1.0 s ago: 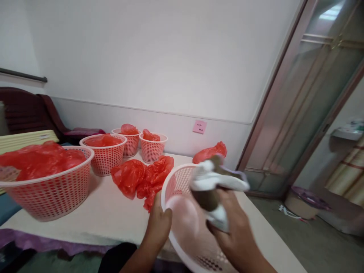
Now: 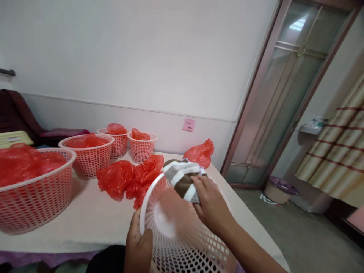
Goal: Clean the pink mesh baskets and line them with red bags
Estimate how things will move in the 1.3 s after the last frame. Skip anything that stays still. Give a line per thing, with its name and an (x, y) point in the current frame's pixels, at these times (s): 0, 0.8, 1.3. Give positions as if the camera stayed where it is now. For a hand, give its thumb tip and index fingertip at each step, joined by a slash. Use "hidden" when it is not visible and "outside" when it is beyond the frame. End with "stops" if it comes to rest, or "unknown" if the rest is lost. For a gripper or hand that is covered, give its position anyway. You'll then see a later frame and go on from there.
pink mesh basket: (182, 227) (186, 222) (173, 220)
striped cleaning cloth: (183, 178) (202, 155) (202, 186)
left hand: (151, 227)/(148, 204) (150, 225)/(148, 201) (143, 227)/(139, 206)
right hand: (198, 197)/(191, 179) (207, 164)/(203, 147) (203, 193)/(202, 180)

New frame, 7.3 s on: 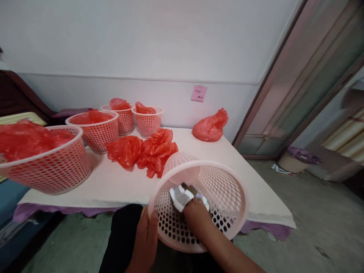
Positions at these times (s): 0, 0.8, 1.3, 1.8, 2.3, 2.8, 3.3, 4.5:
pink mesh basket: (198, 201) (204, 203) (199, 195) (210, 198) (207, 202) (203, 201) (206, 203) (211, 198)
striped cleaning cloth: (185, 199) (178, 194) (189, 217) (182, 200) (190, 206) (177, 187) (184, 194) (181, 200)
left hand: (155, 212)/(158, 204) (162, 201)/(164, 193) (159, 183)/(161, 179) (167, 208)/(168, 202) (158, 199)/(158, 204) (158, 203)/(160, 210) (159, 196)/(160, 203) (167, 193)/(166, 196)
right hand: (186, 208)/(179, 204) (182, 206)/(174, 198) (177, 254)/(173, 223) (170, 218)/(171, 211) (191, 219)/(182, 212) (175, 200)/(173, 198) (185, 208)/(182, 206) (177, 226)/(174, 218)

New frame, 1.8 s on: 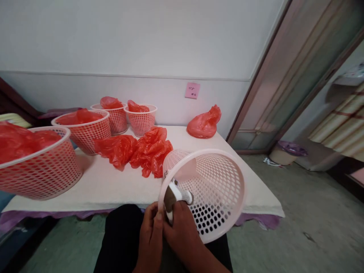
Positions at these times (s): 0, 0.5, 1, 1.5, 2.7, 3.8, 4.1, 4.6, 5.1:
pink mesh basket: (202, 193) (199, 198) (195, 197) (198, 199) (203, 193) (203, 193) (208, 189) (208, 201) (201, 195)
striped cleaning cloth: (175, 197) (184, 202) (171, 184) (178, 191) (175, 197) (187, 206) (178, 190) (194, 188) (199, 211)
left hand: (160, 206)/(161, 200) (150, 198)/(151, 203) (150, 202)/(152, 208) (151, 195)/(152, 201) (159, 190)/(159, 194) (165, 172)/(161, 176) (167, 188)/(164, 199) (165, 192)/(160, 202) (159, 175)/(153, 184)
right hand: (164, 215)/(165, 208) (185, 215)/(176, 209) (169, 197)/(167, 195) (180, 205)/(177, 203) (170, 223)/(167, 215) (176, 240)/(173, 223) (167, 213)/(168, 199) (192, 201)/(188, 199) (192, 240)/(191, 238)

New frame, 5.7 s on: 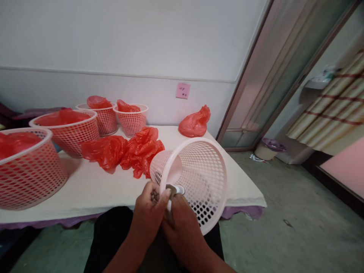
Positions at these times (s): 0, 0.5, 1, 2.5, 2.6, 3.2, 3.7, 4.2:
pink mesh basket: (191, 184) (185, 191) (181, 190) (180, 199) (181, 199) (182, 183) (179, 205) (180, 207)
striped cleaning cloth: (173, 192) (163, 205) (170, 206) hidden (163, 210) (163, 207) (181, 198) (183, 198)
left hand: (164, 186)/(157, 196) (150, 181)/(145, 192) (147, 171)/(141, 180) (145, 183)/(141, 186) (144, 180)/(140, 182) (151, 184)/(146, 183) (141, 186)/(140, 178) (146, 182)/(145, 174)
right hand: (162, 214)/(162, 206) (171, 229)/(167, 229) (170, 235)/(168, 231) unknown

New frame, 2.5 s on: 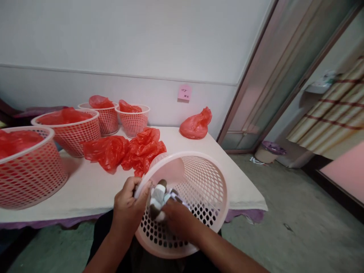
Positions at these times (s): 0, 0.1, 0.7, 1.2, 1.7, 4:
pink mesh basket: (184, 202) (184, 201) (186, 185) (183, 208) (184, 209) (186, 208)
striped cleaning cloth: hidden (165, 212) (166, 209) (183, 200) (185, 200) (164, 180)
left hand: (149, 184)/(144, 187) (148, 181)/(143, 184) (154, 185)/(149, 184) (145, 188)/(143, 179) (150, 183)/(149, 175) (150, 202)/(151, 189)

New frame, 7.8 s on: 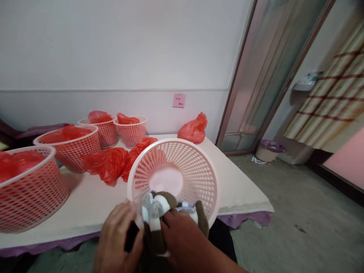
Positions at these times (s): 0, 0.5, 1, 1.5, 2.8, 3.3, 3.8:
pink mesh basket: (173, 182) (158, 175) (185, 186) (172, 201) (157, 192) (155, 195) (153, 198)
striped cleaning cloth: (169, 216) (177, 191) (184, 179) (188, 171) (175, 197) (168, 198) (183, 185)
left hand: (137, 224)/(134, 204) (145, 205)/(148, 208) (166, 199)/(165, 199) (155, 202)/(154, 205) (154, 209)/(160, 198) unknown
right hand: (161, 246)/(153, 224) (180, 197)/(179, 196) unknown

